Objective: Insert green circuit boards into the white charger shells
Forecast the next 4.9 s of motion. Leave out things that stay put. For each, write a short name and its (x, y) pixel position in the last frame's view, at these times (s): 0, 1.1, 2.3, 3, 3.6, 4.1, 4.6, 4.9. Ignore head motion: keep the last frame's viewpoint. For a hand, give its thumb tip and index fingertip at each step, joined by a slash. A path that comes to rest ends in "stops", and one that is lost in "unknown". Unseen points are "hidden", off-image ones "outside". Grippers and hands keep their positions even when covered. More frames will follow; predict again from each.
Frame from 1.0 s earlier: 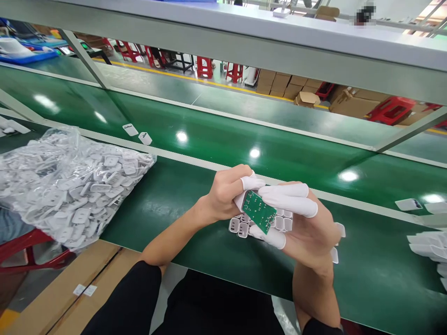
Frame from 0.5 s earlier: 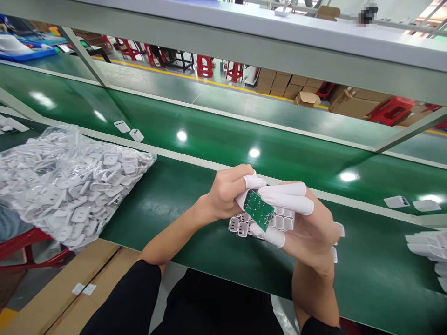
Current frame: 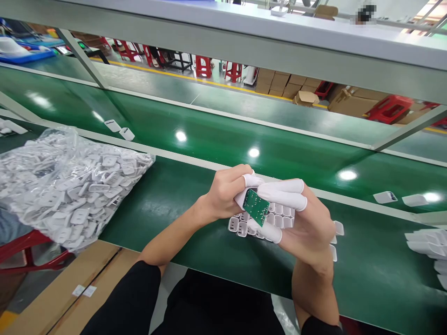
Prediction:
green circuit board: (256, 207) (248, 178) hidden hidden hidden hidden hidden hidden
white charger shell: (242, 198) (246, 182) (266, 182) (277, 197) (221, 206) (214, 196) (203, 200) hidden
left hand: (264, 191)/(257, 192) (261, 196)/(256, 177) (272, 199)/(257, 183) (281, 231)/(264, 183) (205, 231)/(197, 219) (192, 220)/(188, 208) (197, 227)/(194, 215) (189, 225)/(192, 213)
right hand: (251, 217)/(261, 192) (248, 210)/(246, 184) (269, 188)/(263, 170) (279, 213)/(277, 178) (231, 211)/(226, 192) (222, 192)/(216, 188) (212, 209)/(210, 204) (213, 205)/(207, 205)

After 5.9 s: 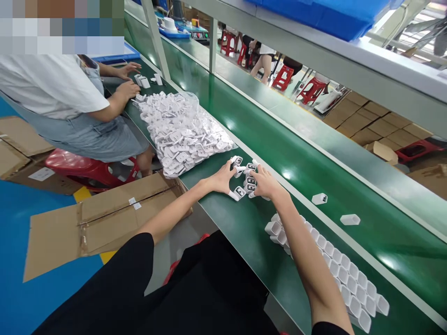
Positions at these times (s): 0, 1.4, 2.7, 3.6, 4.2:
bunch of filled charger shells: (251, 179) (249, 181) (254, 199) outside outside
small bunch of filled charger shells: (236, 165) (237, 171) (226, 191) outside hidden
left hand: (236, 201)/(243, 170) (239, 194)/(242, 173) (227, 194)/(229, 194) outside unknown
right hand: (254, 193)/(248, 176) (250, 191)/(247, 175) (254, 213)/(258, 195) outside outside

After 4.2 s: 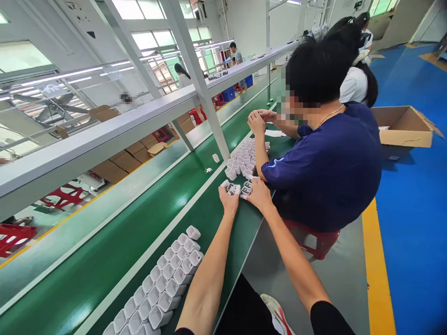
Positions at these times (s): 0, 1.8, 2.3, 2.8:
bunch of filled charger shells: (247, 189) hidden hidden (232, 202)

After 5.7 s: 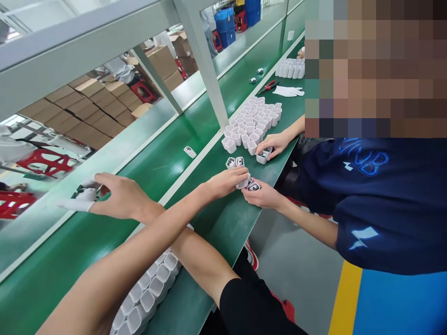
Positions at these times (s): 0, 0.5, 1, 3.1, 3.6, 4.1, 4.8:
white charger shell: (243, 181) (225, 161) (214, 175) (37, 267) (77, 287) outside outside
green circuit board: (91, 193) hidden hidden hidden hidden hidden outside
left hand: (238, 182)/(244, 186) (238, 165)/(236, 160) (194, 171)/(195, 164) (82, 250)/(69, 255) (87, 289)/(76, 290) outside outside

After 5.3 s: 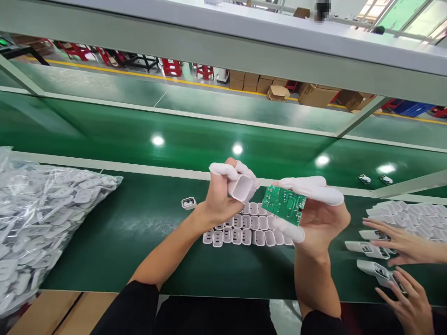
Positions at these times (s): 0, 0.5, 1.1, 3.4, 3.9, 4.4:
white charger shell: (240, 188) (244, 196) (245, 196) (245, 197) (251, 196) (269, 202)
green circuit board: (272, 205) (262, 206) (258, 203) (247, 181) (252, 181) hidden
left hand: (261, 191)/(237, 182) (270, 211)/(252, 184) (268, 211)/(250, 183) unknown

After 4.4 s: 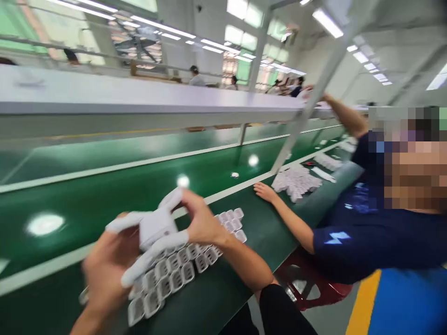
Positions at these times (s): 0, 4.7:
white charger shell: (158, 229) (260, 234)
left hand: (174, 246)/(150, 215) (234, 321)/(239, 313)
right hand: (151, 257)/(167, 214) (256, 233)/(259, 234)

